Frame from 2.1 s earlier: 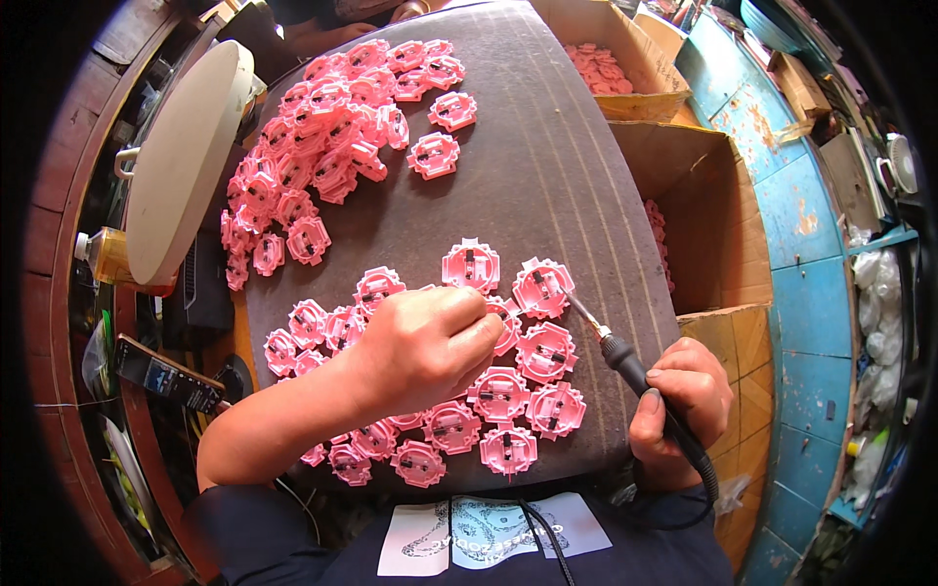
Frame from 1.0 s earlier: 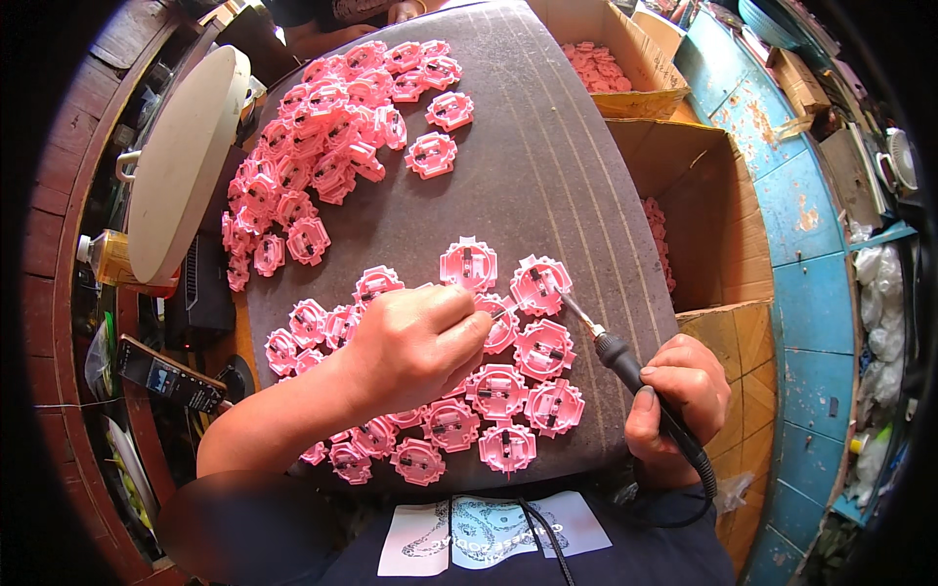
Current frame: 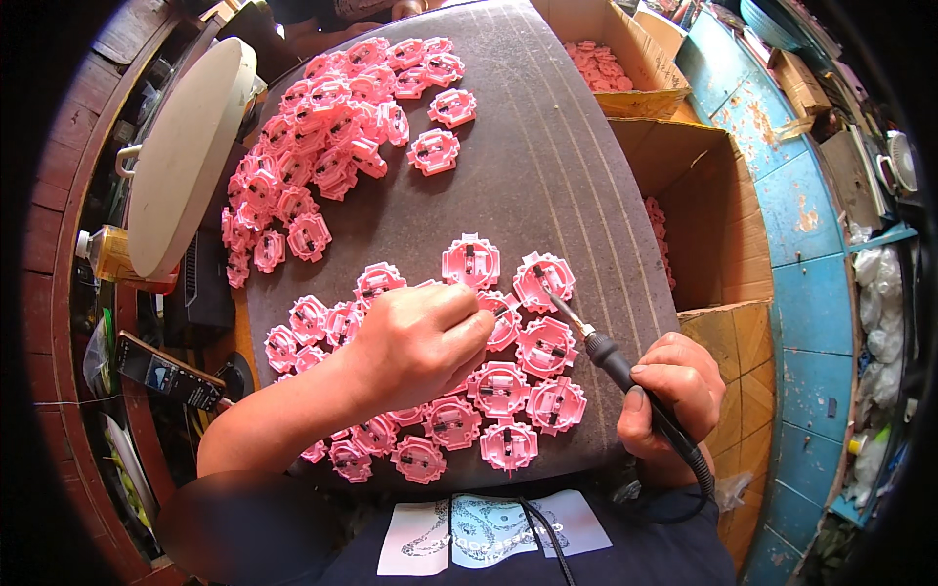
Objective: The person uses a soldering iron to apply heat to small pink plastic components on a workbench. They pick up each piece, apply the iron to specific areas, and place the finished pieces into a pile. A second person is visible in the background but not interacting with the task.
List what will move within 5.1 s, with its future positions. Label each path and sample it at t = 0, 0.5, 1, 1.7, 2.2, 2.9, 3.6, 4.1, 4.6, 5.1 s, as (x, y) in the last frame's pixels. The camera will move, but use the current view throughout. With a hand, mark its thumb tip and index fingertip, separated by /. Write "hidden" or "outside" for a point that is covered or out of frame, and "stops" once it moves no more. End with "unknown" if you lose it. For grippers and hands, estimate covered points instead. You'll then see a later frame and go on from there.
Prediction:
black-handled soldering iron: (613, 360) (613, 361) (614, 362) (564, 324) (556, 319) (552, 319) (561, 316) (553, 334) (556, 333) (544, 331)
thin solder wire: (501, 311) (501, 311) (503, 311) (445, 284) (451, 277) (454, 272) (450, 276) (456, 287) (459, 284) (445, 283)
left hand: (473, 338)/(484, 322) (474, 335)/(485, 322) (475, 335)/(486, 322) (420, 316)/(427, 299) (429, 309)/(430, 296) (431, 304)/(438, 288) (428, 307)/(434, 293) (438, 320)/(434, 308) (435, 316)/(442, 301) (425, 312)/(429, 301)
right hand: (628, 381)/(639, 370) (631, 381)/(642, 368) (630, 382)/(642, 368) (570, 357)/(586, 327) (564, 348)/(577, 321) (560, 347)/(573, 323) (573, 346)/(584, 323) (569, 359)/(575, 339) (572, 359)/(578, 339) (560, 360)/(567, 336)

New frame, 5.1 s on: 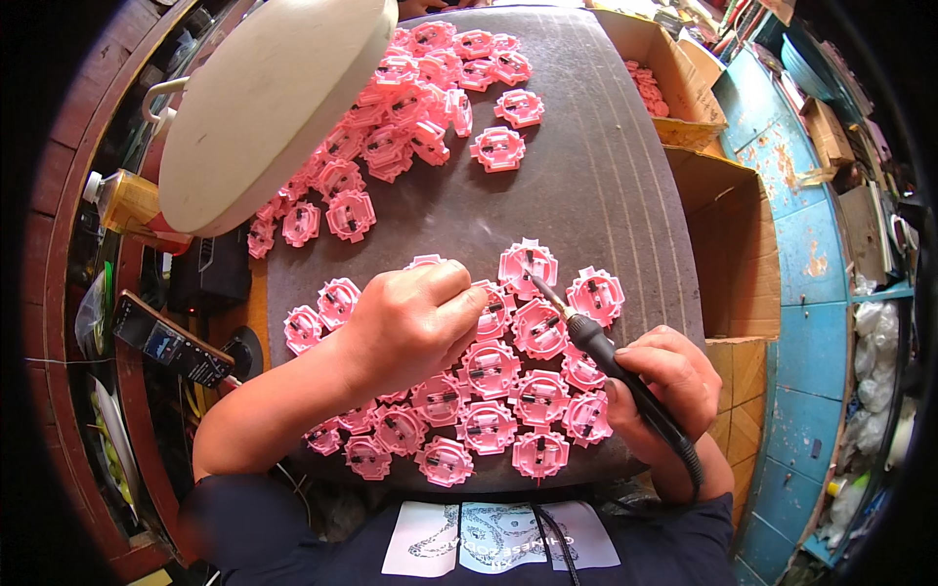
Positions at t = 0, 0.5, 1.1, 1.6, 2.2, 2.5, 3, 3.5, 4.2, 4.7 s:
black-handled soldering iron: (598, 346) (594, 344) (594, 344) (593, 345) (601, 344) (595, 342) (577, 381) stops
thin solder wire: (495, 284) (499, 284) (502, 281) (498, 282) (484, 291) (476, 293) (463, 320) (468, 325) stops
left hand: (470, 311)/(478, 301) (471, 311)/(483, 296) (472, 310)/(487, 293) (467, 307)/(480, 294) (464, 317)/(457, 314) (457, 327)/(452, 316) (437, 349)/(445, 337) (442, 361)/(451, 344) (447, 355)/(454, 341) (448, 355)/(457, 341)
right hand: (607, 374)/(623, 353) (600, 373)/(615, 350) (602, 373)/(617, 350) (598, 375)/(614, 350) (606, 377)/(629, 353) (599, 375)/(620, 349) (591, 409)/(598, 388) stops

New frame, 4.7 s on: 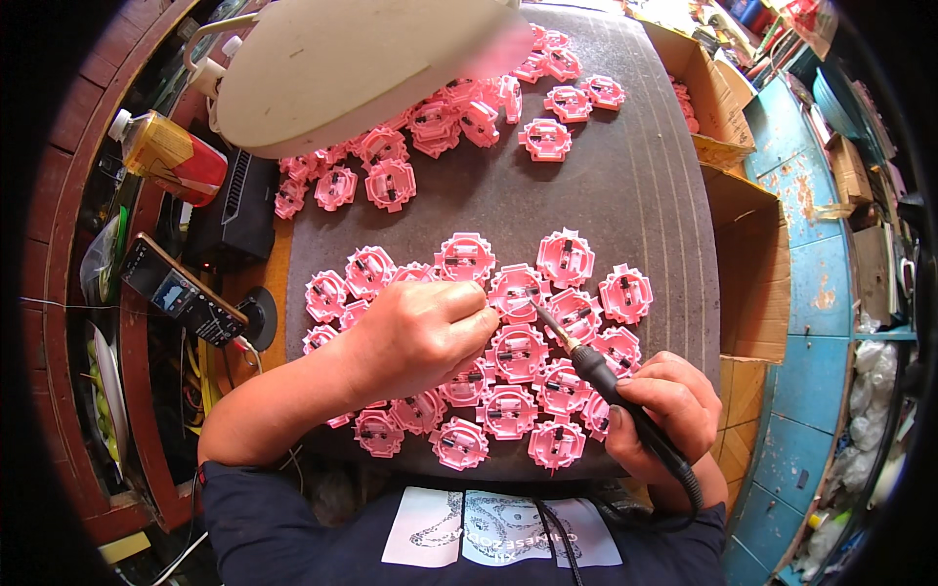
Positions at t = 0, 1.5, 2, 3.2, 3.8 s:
black-handled soldering iron: (601, 375) (591, 339) (591, 347) (585, 358) (585, 358)
thin solder wire: (503, 305) (465, 288) (478, 299) (489, 299) (493, 298)
left hand: (475, 336)/(488, 322) (451, 316)/(452, 306) (450, 330)/(459, 317) (464, 332)/(469, 317) (469, 331)/(469, 317)
right hand: (611, 399)/(623, 384) (598, 372)/(607, 353) (608, 381)/(613, 356) (607, 383)/(609, 368) (609, 387)/(608, 371)

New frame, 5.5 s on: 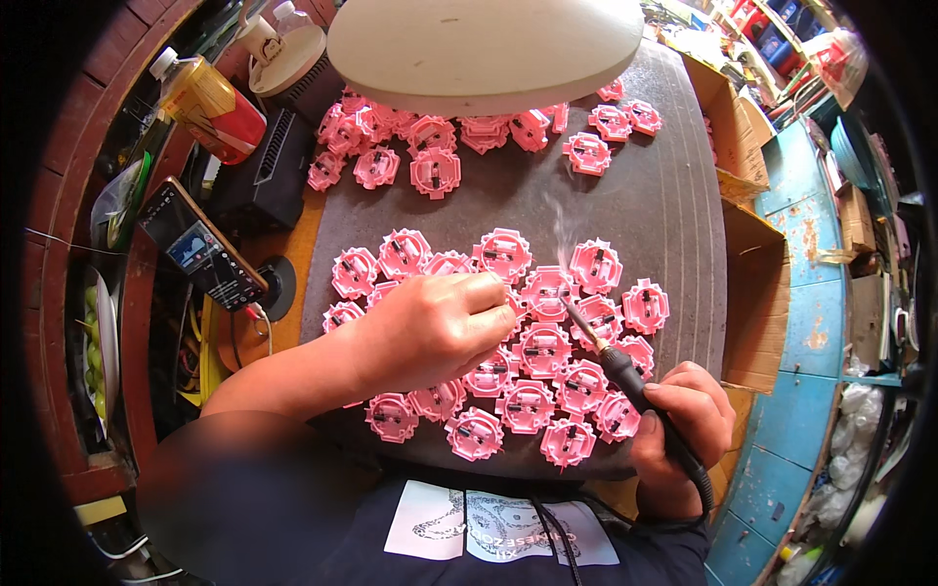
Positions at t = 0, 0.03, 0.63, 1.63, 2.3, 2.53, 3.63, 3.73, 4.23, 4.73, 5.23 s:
black-handled soldering iron: (627, 378) (633, 379) (665, 405) (660, 403) (662, 402) (664, 401) (647, 393) (647, 393) (646, 393) (651, 402) (650, 408)
thin solder wire: (523, 305) (527, 305) (588, 326) (585, 329) (588, 326) (585, 326) (574, 321) (574, 321) (574, 320) (576, 327) (576, 332)
left hand: (487, 343)/(502, 323) (489, 344)/(506, 324) (548, 357)/(560, 345) (551, 352)/(564, 339) (551, 353)/(568, 337) (546, 351)/(562, 336) (537, 346)/(552, 332) (537, 346)/(553, 332) (537, 347)/(555, 331) (543, 352)/(550, 340) (540, 358)/(553, 345)
right hand: (638, 410)/(649, 388) (642, 410)/(655, 388) (673, 431)/(687, 414) (668, 428)/(682, 412) (670, 427)/(683, 410) (669, 427)/(685, 410) (652, 418)/(667, 404) (652, 419)/(668, 404) (652, 420)/(667, 402) (656, 426)/(672, 410) (660, 432)/(674, 415)

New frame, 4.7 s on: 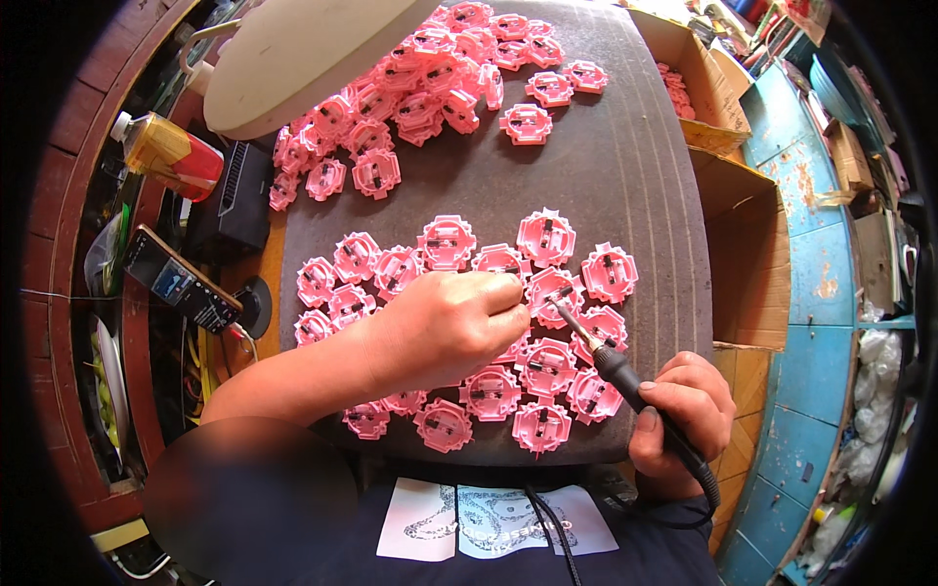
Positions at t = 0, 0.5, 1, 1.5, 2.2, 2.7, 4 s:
black-handled soldering iron: (623, 378) (623, 384) (623, 384) (658, 390) (671, 410) stops
thin solder wire: (536, 305) (538, 310) (541, 308) (517, 324) (581, 336) stops
left hand: (506, 335)/(509, 322) (505, 342)/(514, 327) (512, 338)/(516, 324) (480, 356)/(494, 344) (542, 359)/(562, 351) stops
right hand: (634, 403)/(646, 385) (640, 410)/(648, 391) (639, 410)/(648, 392) (669, 425)/(685, 402) (679, 436)/(695, 419) (674, 425)/(690, 407) (677, 434)/(693, 414)

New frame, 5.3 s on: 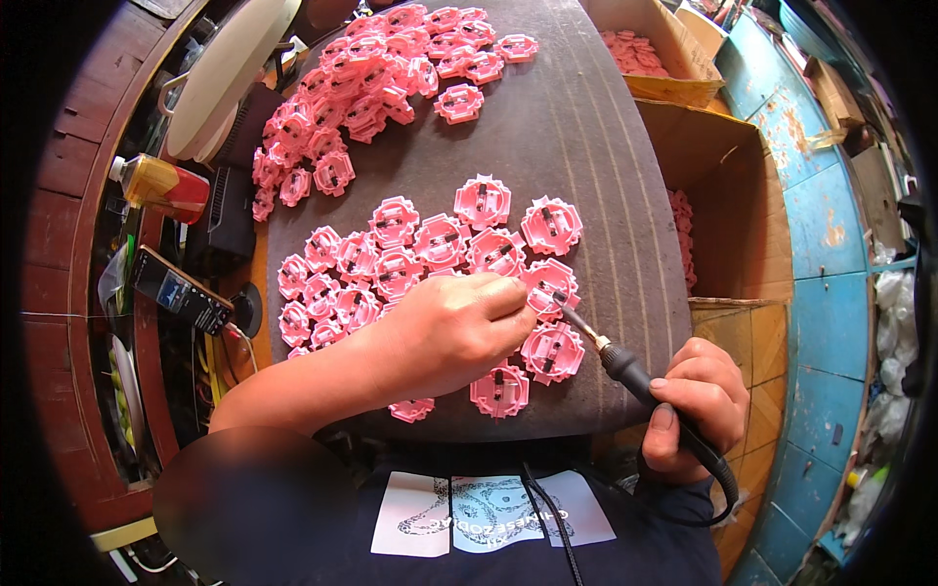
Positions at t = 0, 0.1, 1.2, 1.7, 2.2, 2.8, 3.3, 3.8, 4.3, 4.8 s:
black-handled soldering iron: (630, 374) (628, 372) (627, 374) (626, 375) (627, 374) (635, 368) (644, 341) (642, 345) (647, 345) (641, 378)
thin solder wire: (541, 303) (541, 302) (543, 305) (544, 305) (543, 305) (73, 321) (82, 326) (101, 311) (92, 313) (103, 321)
left hand: (510, 332)/(525, 317) (510, 333)/(527, 317) (513, 330)/(528, 314) (515, 330)/(527, 314) (510, 328)/(524, 314) (313, 247)/(314, 238) (222, 190)/(220, 182) (239, 181)/(229, 176) (237, 176)/(229, 168) (290, 247)/(279, 245)
right hand: (648, 405)/(659, 382) (645, 404)/(656, 381) (643, 404)/(655, 382) (643, 405)/(655, 384) (642, 404)/(654, 381) (653, 399)/(665, 376) (673, 373)/(679, 347) (666, 376)/(671, 353) (673, 378)/(681, 355) (659, 430)/(677, 388)

